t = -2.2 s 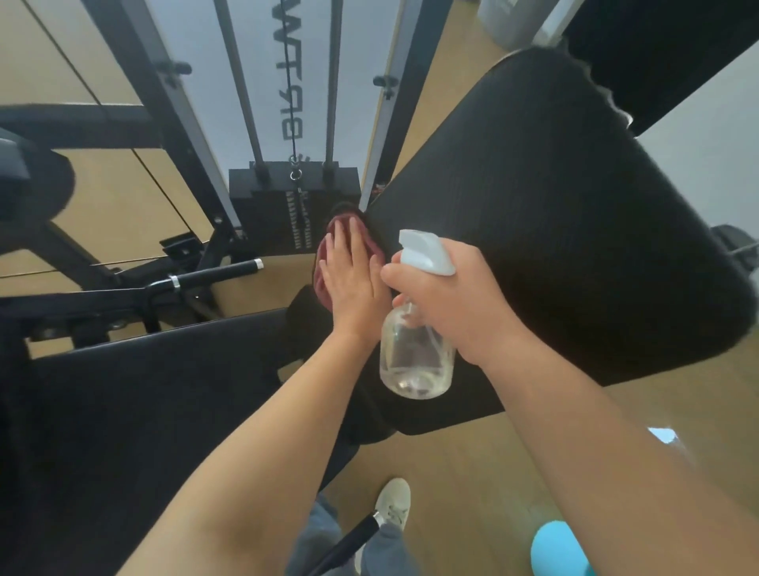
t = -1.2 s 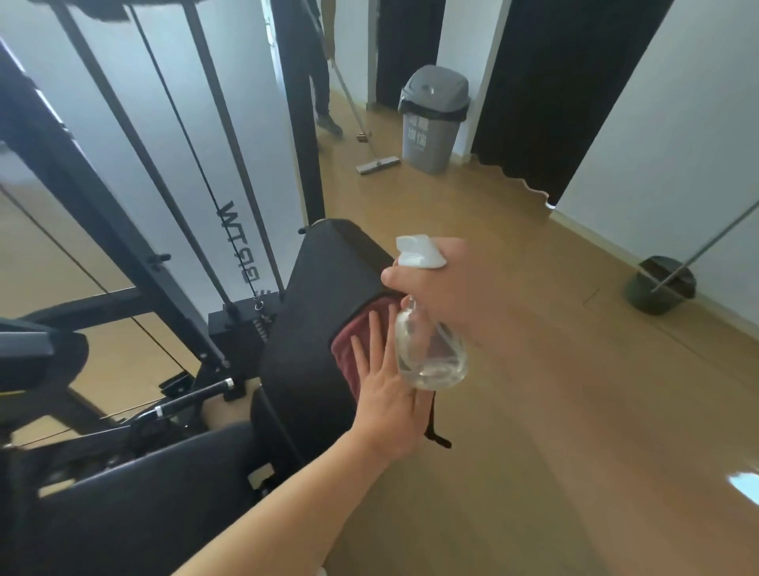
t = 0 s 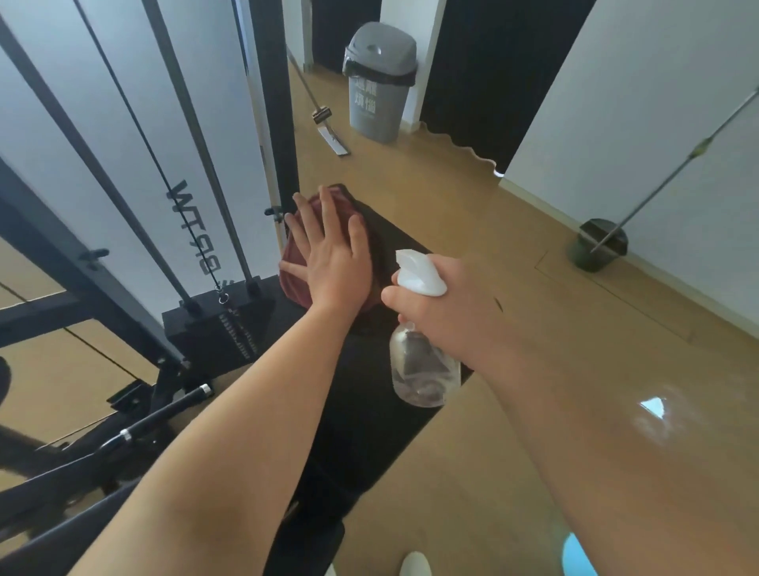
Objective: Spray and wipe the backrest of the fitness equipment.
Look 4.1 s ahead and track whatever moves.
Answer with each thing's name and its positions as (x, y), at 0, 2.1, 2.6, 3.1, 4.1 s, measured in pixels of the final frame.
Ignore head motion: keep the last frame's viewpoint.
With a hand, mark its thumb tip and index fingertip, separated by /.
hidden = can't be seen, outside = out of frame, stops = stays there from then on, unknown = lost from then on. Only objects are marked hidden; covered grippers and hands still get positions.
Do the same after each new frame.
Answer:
clear spray bottle with white trigger: (423, 338) (376, 519) (383, 502) (375, 498) (310, 477)
red and dark gray cleaning cloth: (326, 249) (315, 442) (282, 388) (318, 433) (247, 379)
left hand: (350, 215)/(322, 184) (329, 429)/(301, 410) (299, 367)/(265, 355) (352, 437)/(337, 416) (260, 394)/(254, 371)
right hand: (386, 287)/(405, 289) (349, 481)/(368, 484) (361, 459)/(377, 459) (350, 459)/(368, 455) (287, 442)/(305, 440)

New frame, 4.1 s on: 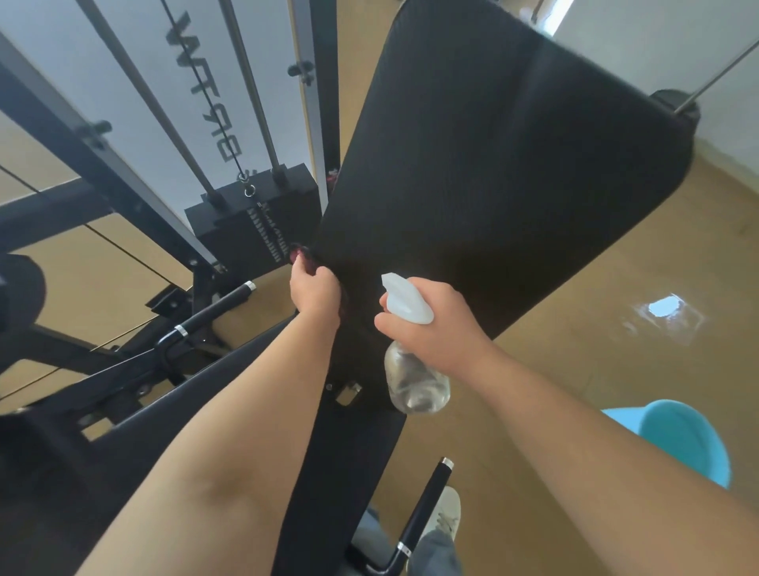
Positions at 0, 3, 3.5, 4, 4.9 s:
clear spray bottle with white trigger: (414, 352) (645, 425) (682, 413) (601, 445) (408, 432)
red and dark gray cleaning cloth: (306, 261) hidden hidden (523, 345) (340, 391)
right hand: (384, 316)/(400, 315) (625, 380)/(620, 378) (661, 364)/(656, 361) (574, 406)/(561, 396) (383, 406)/(399, 409)

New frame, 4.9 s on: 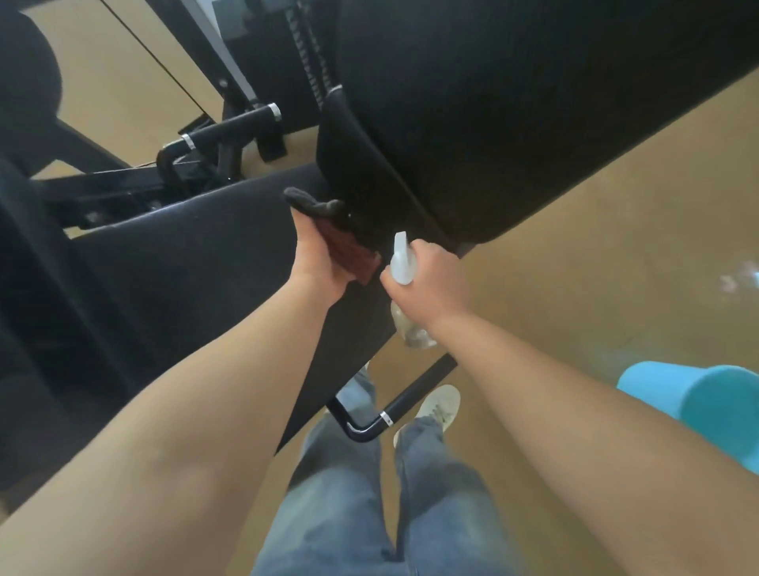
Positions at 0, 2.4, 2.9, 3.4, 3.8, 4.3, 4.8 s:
clear spray bottle with white trigger: (410, 299) (405, 268) (470, 324) (485, 337) (473, 325) (434, 322) (398, 285)
red and dark gray cleaning cloth: (342, 238) hidden hidden (444, 249) (440, 257) (392, 241) (364, 221)
right hand: (388, 264)/(406, 272) (383, 240)/(399, 235) (451, 297)/(463, 291) (469, 307)/(479, 305) (460, 296)/(467, 295) (409, 298)/(422, 291) (377, 265)/(389, 249)

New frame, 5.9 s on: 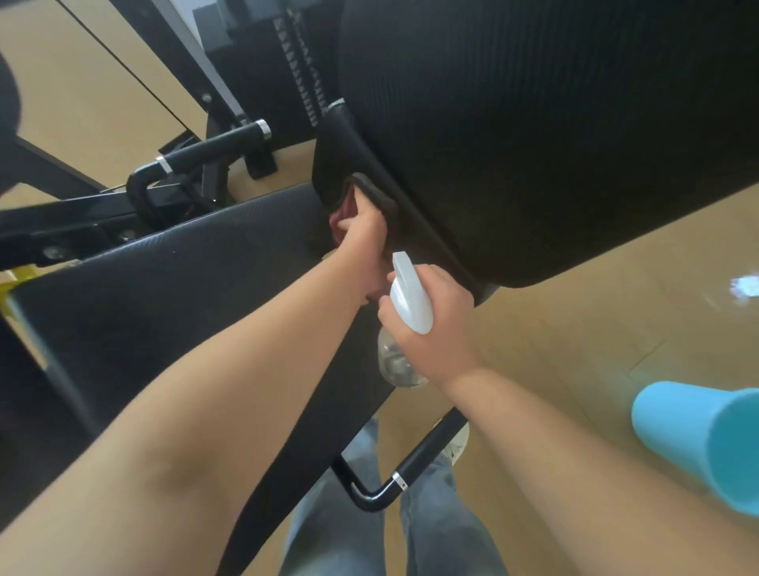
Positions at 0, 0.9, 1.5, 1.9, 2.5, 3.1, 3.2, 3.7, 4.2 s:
clear spray bottle with white trigger: (404, 327) (382, 297) (418, 298) (478, 344) (504, 394) (465, 367) (461, 368) (450, 368) (555, 406)
red and dark gray cleaning cloth: (359, 208) (327, 194) (321, 155) (370, 202) (435, 288) (390, 288) (401, 300) (388, 232) (454, 263)
left hand: (354, 184)/(350, 216) (295, 135)/(322, 175) (358, 130)/(344, 98) (410, 197)/(389, 165) (455, 309)/(450, 277) (377, 277)/(345, 254) (420, 288)/(419, 284) (386, 213)/(361, 211) (420, 232)/(448, 223)
right hand: (377, 294)/(394, 278) (351, 268)/(366, 255) (386, 266)/(404, 244) (446, 309)/(459, 282) (473, 355)/(482, 342) (441, 334)/(445, 319) (436, 333)/(441, 319) (423, 333)/(430, 324) (523, 364)/(518, 348)

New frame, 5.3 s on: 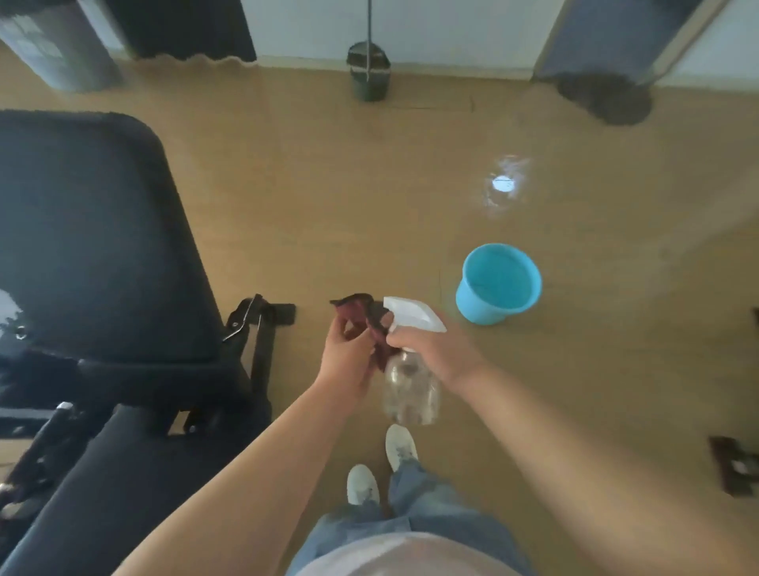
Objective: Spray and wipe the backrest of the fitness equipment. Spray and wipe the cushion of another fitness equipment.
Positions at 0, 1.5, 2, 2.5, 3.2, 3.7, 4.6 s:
clear spray bottle with white trigger: (412, 368) outside outside outside outside outside outside
red and dark gray cleaning cloth: (368, 323) outside outside outside outside outside outside
left hand: (380, 333)/(374, 313) outside unknown
right hand: (386, 338)/(379, 326) outside outside outside outside outside outside

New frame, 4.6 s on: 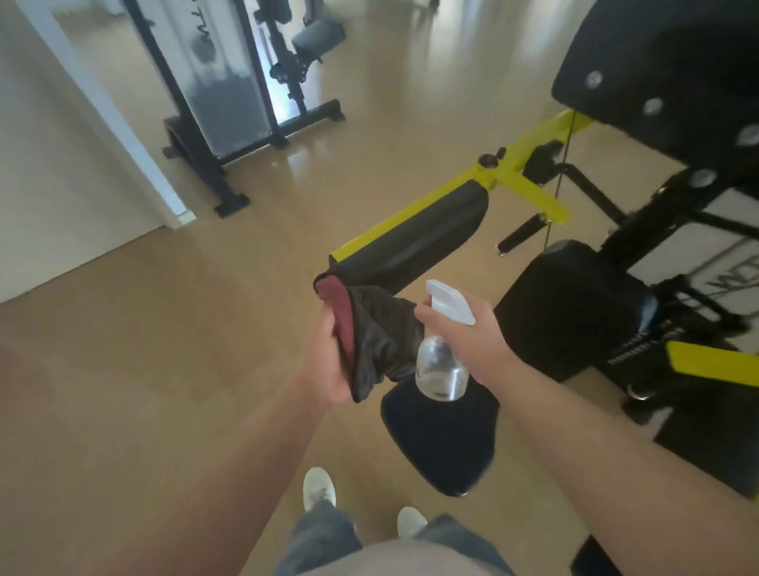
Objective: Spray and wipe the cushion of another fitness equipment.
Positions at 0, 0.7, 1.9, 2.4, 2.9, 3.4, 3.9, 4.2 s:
clear spray bottle with white trigger: (444, 348) (472, 292) (511, 309) (510, 286) (518, 282) (513, 290) stops
red and dark gray cleaning cloth: (370, 335) (401, 309) (441, 233) (492, 211) (437, 276) (494, 224) (453, 272) (494, 218)
left hand: (344, 284)/(389, 300) (382, 264)/(418, 275) (436, 237)/(426, 192) (486, 210)/(484, 184) (399, 302)/(437, 282) (482, 224)/(489, 186) (482, 248)/(484, 225) (494, 209)/(499, 186)
right hand: (415, 308)/(439, 307) (465, 249)/(489, 251) (488, 274)/(491, 277) (499, 246)/(504, 252) (505, 243)/(529, 247) (499, 248)/(509, 248) (507, 254)/(513, 255) (508, 251)/(512, 254)

